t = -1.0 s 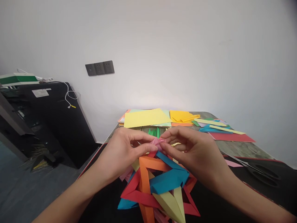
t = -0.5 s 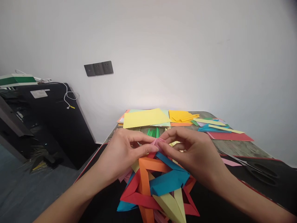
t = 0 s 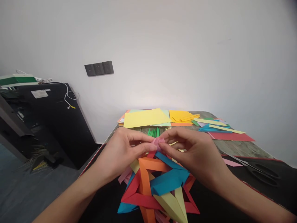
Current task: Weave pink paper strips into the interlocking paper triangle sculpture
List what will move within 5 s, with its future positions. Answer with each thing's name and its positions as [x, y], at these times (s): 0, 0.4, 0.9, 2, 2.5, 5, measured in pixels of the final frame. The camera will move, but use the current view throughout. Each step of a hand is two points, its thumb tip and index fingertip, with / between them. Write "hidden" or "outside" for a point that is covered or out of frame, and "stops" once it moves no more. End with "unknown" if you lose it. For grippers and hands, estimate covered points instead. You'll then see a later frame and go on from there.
multicolored interlocking paper triangle sculpture: [159, 185] [159, 184] [158, 184] [164, 186] [183, 184] [168, 180]
left hand: [158, 146]/[165, 146] [152, 145]/[159, 150] [155, 144]/[157, 149] [163, 149]/[163, 145] [144, 166]/[143, 154] [156, 142]/[150, 149]
right hand: [160, 143]/[158, 144] [160, 144]/[157, 145] [160, 145]/[154, 148] [165, 149]/[159, 144] [194, 151]/[186, 151] [210, 194]/[181, 195]

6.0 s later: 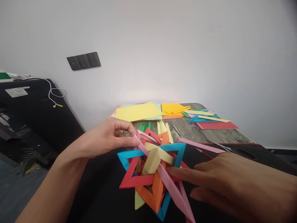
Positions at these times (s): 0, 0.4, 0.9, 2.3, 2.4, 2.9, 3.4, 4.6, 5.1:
multicolored interlocking paper triangle sculpture: [154, 171] [154, 172] [154, 173] [168, 202] [169, 203] [166, 199] [167, 203] [167, 207] [166, 206]
left hand: [142, 141]/[136, 144] [143, 139]/[134, 144] [143, 138]/[135, 144] [158, 160]/[164, 149] [158, 161]/[166, 149] [160, 163]/[169, 149] [159, 163]/[165, 158] [159, 166]/[163, 160] [159, 161]/[164, 157]
right hand: [190, 190]/[169, 189] [174, 180]/[166, 186] [172, 177]/[175, 186] [166, 176]/[164, 174] [164, 178]/[161, 183] [164, 164]/[165, 181] [162, 165]/[165, 179] [162, 166]/[168, 176] [158, 173]/[165, 182]

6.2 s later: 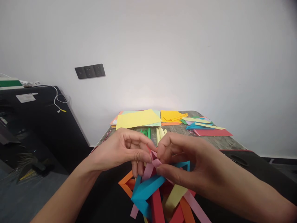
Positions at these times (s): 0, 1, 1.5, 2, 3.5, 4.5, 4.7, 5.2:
left hand: [155, 159]/[159, 156] [158, 162]/[159, 154] [158, 161]/[160, 154] [157, 159]/[159, 153] [157, 160]/[158, 154] [158, 162]/[156, 155] [160, 163]/[154, 156] [163, 161]/[154, 157]
right hand: [155, 167]/[158, 169] [153, 162]/[157, 166] [155, 165]/[155, 167] [153, 160]/[153, 172] [153, 157]/[162, 176] [157, 158]/[159, 171] stops

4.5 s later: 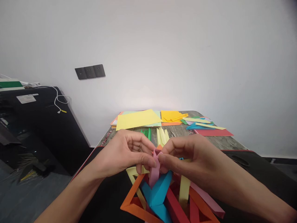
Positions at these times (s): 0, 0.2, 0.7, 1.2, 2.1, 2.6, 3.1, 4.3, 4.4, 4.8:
multicolored interlocking paper triangle sculpture: [166, 195] [166, 195] [166, 195] [166, 195] [168, 193] [168, 194] [168, 194] [170, 197] [171, 198] [172, 200]
left hand: [160, 163]/[157, 156] [161, 164]/[155, 157] [164, 162]/[155, 158] [163, 159]/[155, 159] [164, 153]/[158, 160] [162, 153]/[158, 160] [162, 152]/[159, 159] [164, 155]/[163, 160] [164, 153]/[162, 161] [166, 153]/[162, 161]
right hand: [158, 159]/[160, 172] [159, 161]/[161, 172] [159, 160]/[161, 173] [159, 160]/[161, 174] [160, 156]/[166, 171] [161, 158]/[164, 168] [162, 157]/[166, 169] [163, 164]/[174, 166] [163, 163]/[173, 165] [167, 162]/[174, 166]

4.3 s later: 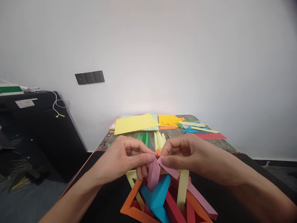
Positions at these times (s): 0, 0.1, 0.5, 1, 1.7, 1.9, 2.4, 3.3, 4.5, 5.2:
left hand: [159, 158]/[158, 163] [159, 156]/[158, 164] [160, 156]/[157, 163] [160, 156]/[157, 163] [161, 157]/[159, 162] [160, 157]/[162, 161] [158, 158]/[164, 157] [158, 157]/[164, 156] [159, 159]/[164, 160] [159, 159]/[163, 161]
right hand: [158, 166]/[167, 168] [158, 165]/[167, 167] [162, 165]/[168, 168] [161, 163]/[168, 167] [161, 161]/[167, 166] [160, 161]/[166, 165] [161, 164]/[166, 165] [156, 159]/[168, 163] [159, 164]/[170, 166] [159, 165]/[170, 165]

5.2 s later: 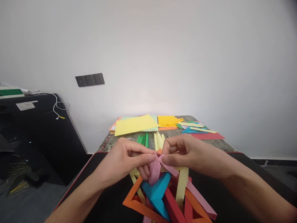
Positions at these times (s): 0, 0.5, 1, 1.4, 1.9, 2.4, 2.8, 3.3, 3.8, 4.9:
multicolored interlocking paper triangle sculpture: [164, 194] [163, 194] [162, 194] [163, 194] [165, 204] outside outside outside outside outside
left hand: [160, 159]/[163, 160] [160, 157]/[164, 157] [161, 158]/[161, 162] [161, 159]/[163, 159] [164, 171]/[166, 166] outside outside outside/[178, 218] outside/[179, 211] outside/[183, 204]
right hand: [160, 164]/[169, 164] [158, 166]/[167, 165] [159, 170]/[167, 159] [163, 171]/[169, 160] [174, 189]/[174, 169] outside outside/[179, 217] outside/[167, 206] outside outside

